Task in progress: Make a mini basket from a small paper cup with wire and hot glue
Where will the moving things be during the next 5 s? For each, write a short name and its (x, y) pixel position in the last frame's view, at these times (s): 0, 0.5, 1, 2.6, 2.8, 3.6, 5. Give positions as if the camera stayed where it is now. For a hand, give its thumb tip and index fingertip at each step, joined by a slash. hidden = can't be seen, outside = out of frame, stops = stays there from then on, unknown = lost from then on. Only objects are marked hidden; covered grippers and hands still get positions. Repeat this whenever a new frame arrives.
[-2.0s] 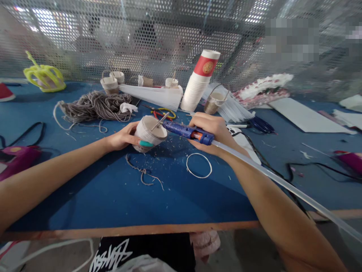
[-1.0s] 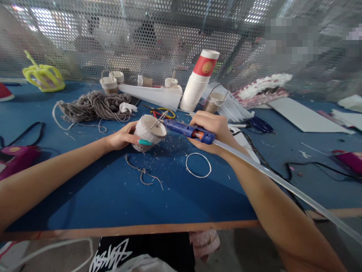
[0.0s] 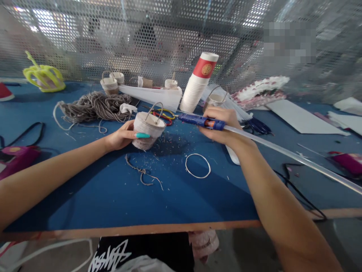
yarn-wrapped paper cup basket with wire handle: (148, 131) (142, 124) (147, 123) (145, 122) (144, 126) (144, 132) (145, 133)
blue hot glue gun with long glue stick: (201, 121) (204, 115) (212, 108) (211, 113) (205, 119) (184, 134) (179, 136)
left hand: (141, 136)/(152, 124) (138, 133)/(149, 122) (136, 134)/(149, 124) (131, 118)/(141, 128) (131, 115)/(140, 121) (135, 112)/(140, 121) (136, 113)/(141, 122)
right hand: (200, 126)/(206, 126) (198, 117)/(205, 121) (200, 113)/(197, 117) (199, 121)/(199, 127) (193, 131)/(193, 131) (179, 145)/(182, 145) (176, 145)/(181, 144)

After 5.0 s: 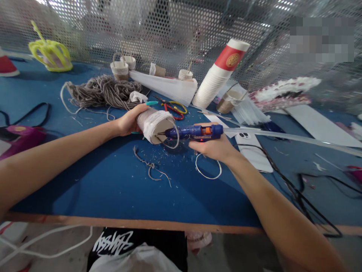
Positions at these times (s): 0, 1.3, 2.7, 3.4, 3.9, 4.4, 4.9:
right hand: (190, 142)/(196, 142) (185, 143)/(186, 139) (191, 143)/(196, 143) (195, 144)/(203, 143) (196, 144)/(205, 143) (191, 142)/(194, 142) (183, 141)/(190, 141)

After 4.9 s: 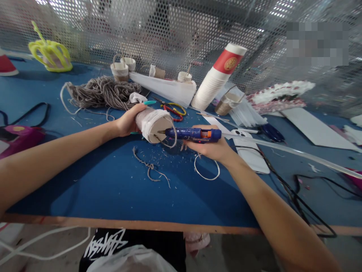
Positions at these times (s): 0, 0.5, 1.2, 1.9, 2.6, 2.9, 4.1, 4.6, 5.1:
yarn-wrapped paper cup basket with wire handle: (154, 125) (154, 125) (153, 124) (160, 108) (162, 116) (163, 116) (154, 107) (156, 106) (157, 103)
blue hot glue gun with long glue stick: (193, 134) (197, 133) (200, 133) (224, 116) (219, 116) (218, 116) (217, 117) (223, 114) (216, 122)
left hand: (147, 102)/(151, 112) (147, 102)/(151, 114) (146, 102)/(151, 113) (143, 102)/(152, 101) (146, 112)/(158, 100) (147, 115)/(157, 100) (144, 100)/(158, 111) (142, 96)/(156, 105) (144, 103)/(152, 105)
right hand: (182, 142)/(189, 142) (182, 139)/(188, 138) (183, 141)/(188, 139) (206, 120)/(209, 126) (204, 116)/(208, 121) (204, 116)/(209, 122) (204, 116)/(207, 124) (209, 113)/(209, 122) (202, 123)/(206, 129)

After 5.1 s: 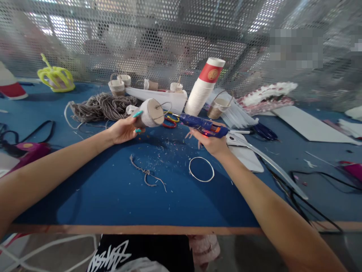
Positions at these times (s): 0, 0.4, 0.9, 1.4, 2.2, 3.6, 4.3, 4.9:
yarn-wrapped paper cup basket with wire handle: (150, 113) (147, 116) (150, 121) stops
blue hot glue gun with long glue stick: (203, 126) (194, 129) (188, 133) (186, 135) (185, 133) (185, 133) (188, 132) (184, 134)
left hand: (138, 114)/(146, 115) (135, 107)/(150, 121) (138, 111)/(152, 125) (138, 110)/(149, 129) stops
right hand: (191, 128)/(195, 134) (187, 133)/(191, 137) (185, 139)/(193, 142) (185, 140)/(194, 142) (184, 139)/(194, 142) (185, 138)/(195, 141) (185, 137)/(190, 139) (183, 138)/(187, 140)

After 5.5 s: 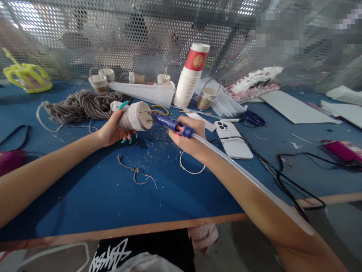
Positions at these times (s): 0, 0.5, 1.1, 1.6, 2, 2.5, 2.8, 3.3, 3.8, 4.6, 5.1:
yarn-wrapped paper cup basket with wire handle: (136, 116) (136, 116) (134, 115) (134, 114) (134, 114) (135, 114) (135, 114) (135, 115) (136, 115) (116, 100) (126, 104)
blue hot glue gun with long glue stick: (174, 125) (175, 126) (172, 126) (174, 127) (174, 126) (172, 126) (174, 126) (172, 126) (176, 123) (189, 110) (177, 121)
left hand: (121, 106)/(134, 126) (121, 106)/(133, 127) (120, 106)/(135, 126) (115, 106)/(133, 122) (116, 105)/(135, 120) (117, 106)/(136, 120) (119, 104)/(136, 120) (119, 106)/(137, 118) (119, 106)/(137, 119) (106, 100)/(125, 107) (116, 104)/(136, 112)
right hand: (171, 129)/(175, 131) (172, 130)/(176, 132) (171, 131)/(176, 134) (173, 130)/(178, 132) (173, 130)/(178, 132) (172, 131)/(177, 133) (173, 129)/(177, 132) (172, 130)/(176, 132) (171, 127)/(176, 132) (182, 113)/(191, 116) (176, 126)/(182, 114)

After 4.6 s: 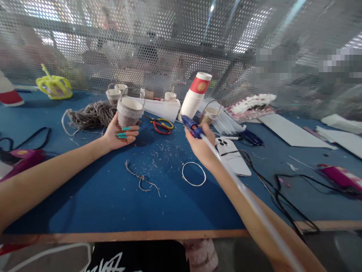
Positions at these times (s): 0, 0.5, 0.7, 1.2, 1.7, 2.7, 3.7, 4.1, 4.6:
yarn-wrapped paper cup basket with wire handle: (130, 113) (138, 117) (141, 120) (147, 124) (158, 126) (148, 138) stops
blue hot glue gun with long glue stick: (193, 127) (181, 135) (182, 131) (178, 131) (178, 131) (178, 131) hidden hidden hidden
left hand: (121, 111)/(137, 119) (129, 116)/(146, 124) (133, 120)/(150, 126) (141, 124)/(154, 133) (138, 122)/(153, 138) (135, 118)/(142, 124) (142, 122)/(143, 130) (141, 122)/(145, 120) (143, 124)/(140, 129)
right hand: (186, 128)/(194, 132) (179, 139)/(186, 129) (177, 140)/(188, 128) (166, 138)/(174, 118) (148, 135)/(154, 127) (146, 148)/(151, 120) (144, 111)/(152, 129) (145, 111)/(149, 125) (147, 114)/(148, 125)

